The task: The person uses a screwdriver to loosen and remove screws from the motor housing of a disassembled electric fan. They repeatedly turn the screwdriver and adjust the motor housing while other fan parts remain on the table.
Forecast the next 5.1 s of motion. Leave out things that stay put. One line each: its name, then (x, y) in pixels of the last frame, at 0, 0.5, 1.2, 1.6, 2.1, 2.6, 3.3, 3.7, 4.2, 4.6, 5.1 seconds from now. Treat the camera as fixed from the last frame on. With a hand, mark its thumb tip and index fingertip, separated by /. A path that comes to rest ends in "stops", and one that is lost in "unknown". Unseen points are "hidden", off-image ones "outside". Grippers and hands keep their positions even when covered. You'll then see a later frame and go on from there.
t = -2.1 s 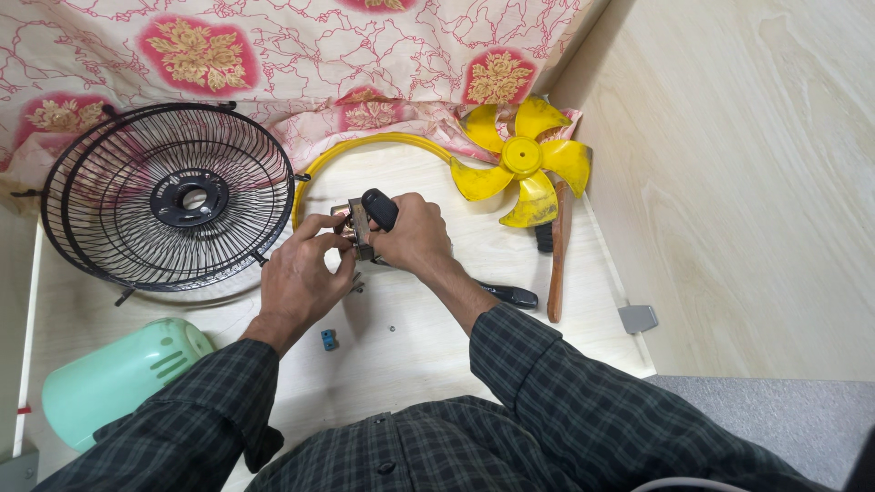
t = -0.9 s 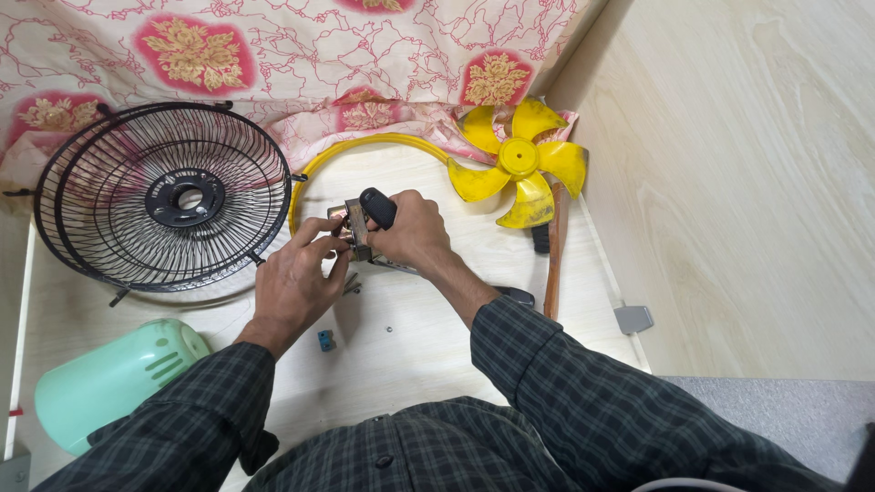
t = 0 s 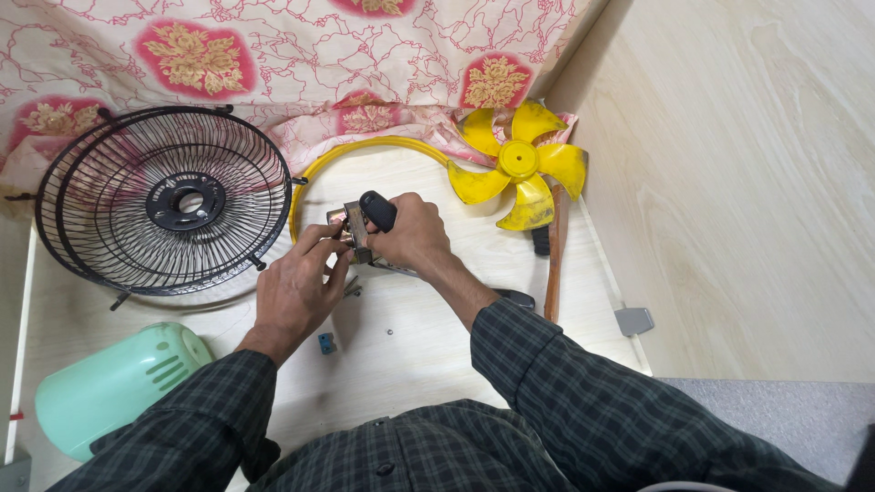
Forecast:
large black-handled screwdriver: (379, 213) (379, 214) (435, 229) (454, 217) (451, 221) (450, 224) (449, 233) (453, 227) stops
right hand: (367, 243)/(375, 233) (368, 243)/(376, 234) (441, 181)/(459, 156) (489, 194)/(520, 191) (484, 202)/(513, 197) (482, 204)/(511, 201) (488, 217)/(512, 211) (495, 212)/(519, 206) (494, 212)/(520, 206) (494, 212)/(521, 205) (492, 205)/(520, 195)

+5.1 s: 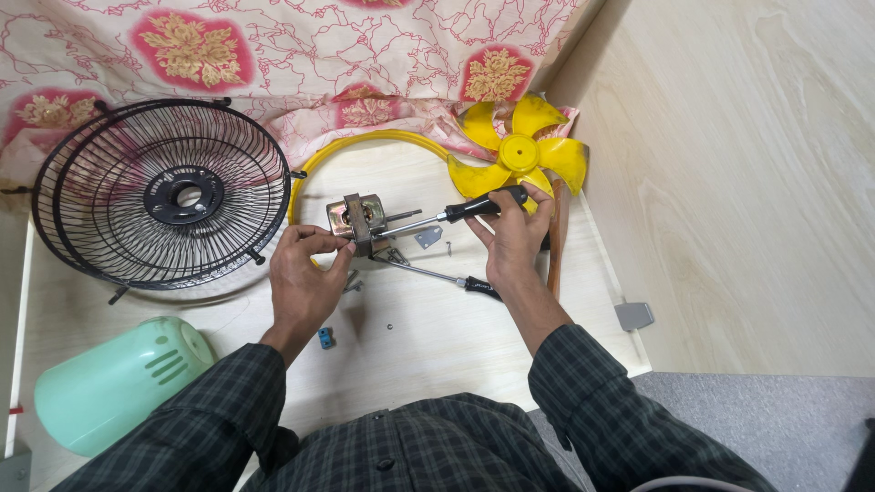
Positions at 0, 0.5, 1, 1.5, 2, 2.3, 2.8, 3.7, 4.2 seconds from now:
large black-handled screwdriver: (453, 213) (453, 214) (452, 217) (451, 220) (441, 221) (441, 221) (439, 227) stops
right hand: (492, 198)/(520, 187) (494, 198)/(523, 189) (493, 200)/(523, 193) (494, 204)/(520, 201) (488, 206)/(510, 200) (489, 199)/(508, 200) (490, 207)/(507, 206) (497, 212)/(509, 206) (505, 211)/(506, 210)

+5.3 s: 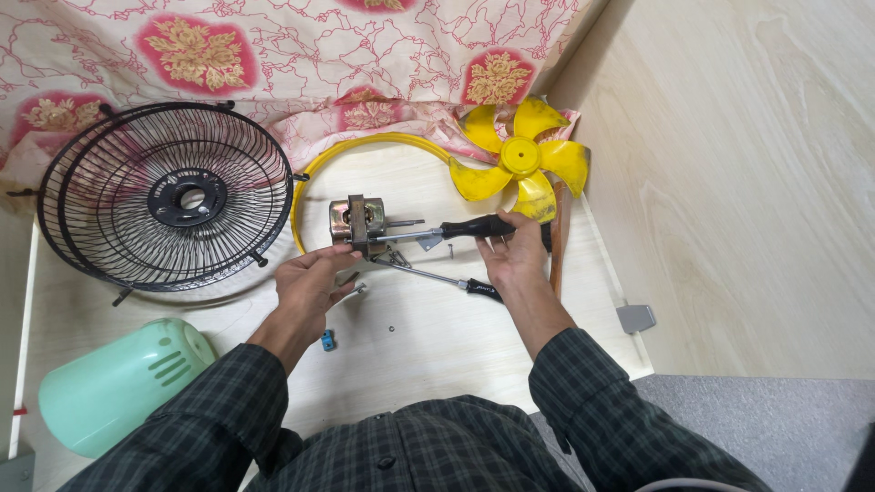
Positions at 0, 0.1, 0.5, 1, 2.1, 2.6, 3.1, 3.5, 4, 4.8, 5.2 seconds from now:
left hand: (356, 259)/(354, 253) (356, 257)/(354, 251) (355, 253)/(354, 253) (357, 259)/(354, 252) (353, 259)/(355, 252) (357, 259)/(355, 253) (352, 250)/(351, 254) (337, 242)/(344, 245) (338, 240)/(347, 246) (346, 240)/(354, 250) (347, 241)/(356, 249)
right hand: (503, 211)/(508, 209) (508, 220)/(503, 211) (501, 203)/(501, 204) (505, 217)/(507, 212) (498, 199)/(511, 198) (501, 205)/(510, 195) (499, 207)/(504, 205) (500, 206)/(499, 206) (502, 204)/(496, 206) (496, 199)/(501, 200) (502, 206)/(488, 209)

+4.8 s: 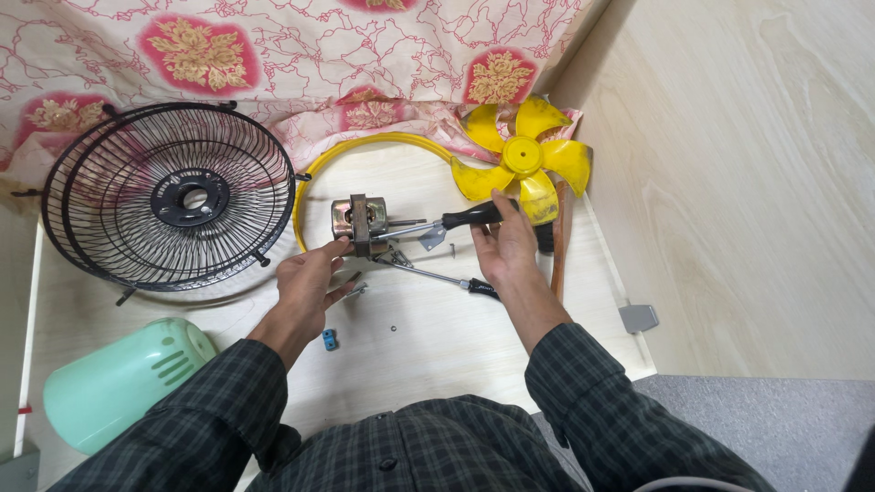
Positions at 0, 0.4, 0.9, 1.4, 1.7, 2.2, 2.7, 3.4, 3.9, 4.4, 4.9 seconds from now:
large black-handled screwdriver: (444, 221) (445, 227) (458, 229) (453, 235) (447, 234) (463, 232) (449, 261) (429, 276) (457, 290) (413, 255) (436, 274)
left hand: (348, 239)/(355, 249) (348, 239)/(357, 248) (322, 246)/(334, 266) (374, 280)/(370, 278) (375, 285)/(367, 278) (358, 250)/(345, 250) (361, 248)/(344, 246) (362, 246)/(356, 244) (362, 246)/(357, 245) (364, 245)/(357, 243) (349, 224)/(315, 221)
right hand: (497, 198)/(502, 199) (503, 205)/(489, 208) (520, 208)/(505, 209) (503, 199)/(506, 198) (492, 205)/(499, 205) (501, 177)/(504, 182) (387, 231)/(392, 226) (381, 236)/(389, 233) (402, 269)/(408, 266) (394, 286)/(408, 275) (384, 211)/(396, 225)

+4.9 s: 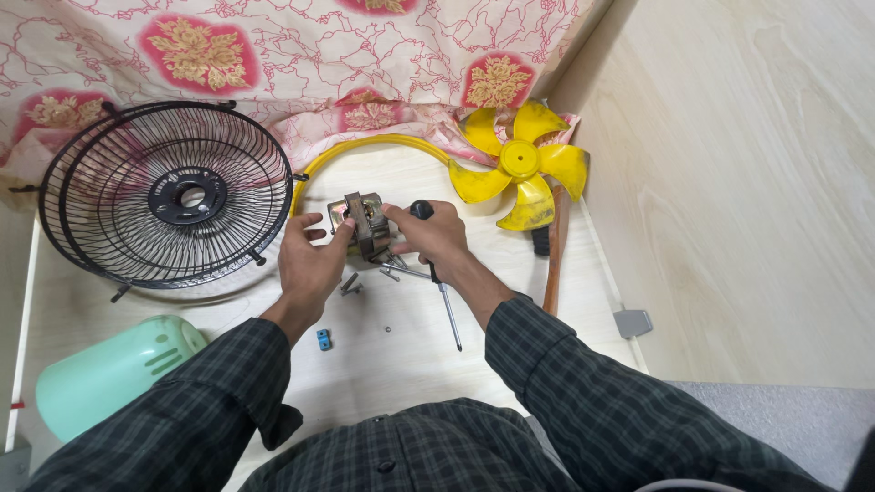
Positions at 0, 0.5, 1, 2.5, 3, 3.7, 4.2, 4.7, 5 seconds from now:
metal fan motor: (360, 227) (359, 226) (363, 228) (354, 221) (343, 212) (331, 210) (339, 214) (351, 219) (350, 226)
large black-handled screwdriver: (437, 273) (427, 276) (424, 277) (418, 278) (415, 257) (389, 271) (405, 270) stops
left hand: (351, 222)/(317, 219) (349, 225)/(332, 224) (354, 227)/(338, 225) (348, 249)/(317, 206) (331, 229)/(314, 204) (333, 229)/(311, 197) (336, 241)/(305, 199) (338, 227)/(322, 212) (352, 214)/(314, 223)
right hand: (386, 210)/(398, 225) (378, 217)/(385, 225) (384, 219)/(385, 222) (380, 215)/(383, 215) (363, 192)/(364, 203) (376, 198)/(354, 202) (374, 195)/(371, 216) (373, 221)/(380, 216) (372, 210)/(381, 214)

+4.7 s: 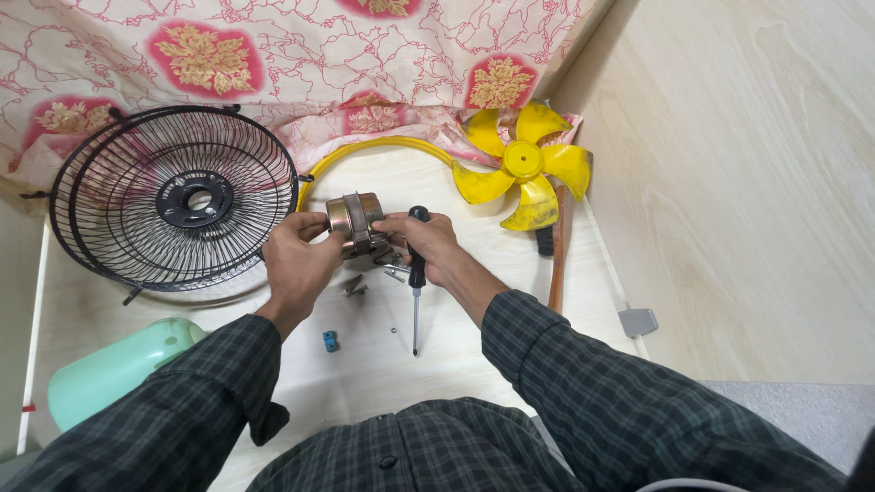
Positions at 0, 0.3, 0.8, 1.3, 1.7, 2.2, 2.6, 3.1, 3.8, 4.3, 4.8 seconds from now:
large black-handled screwdriver: (417, 277) (411, 278) (414, 274) (432, 265) (432, 277) (431, 287) (424, 284) (427, 274) (419, 270) (419, 275) (448, 246)
left hand: (342, 232)/(327, 218) (356, 219)/(319, 229) (327, 222)/(343, 229) (313, 247)/(320, 235) (328, 246)/(329, 236) (389, 266)/(331, 243) (385, 260)/(323, 243) (380, 266)/(347, 253) (385, 240)/(319, 241) (385, 250)/(326, 227) (383, 267)/(346, 247)
right hand: (377, 226)/(384, 222) (376, 215)/(385, 219) (371, 231)/(378, 227) (403, 213)/(401, 214) (377, 231)/(386, 237) (373, 234)/(388, 249) (376, 235)/(388, 247) (383, 224)/(389, 225) (379, 217)/(373, 212) (389, 218)/(388, 214) (454, 189)/(455, 192)

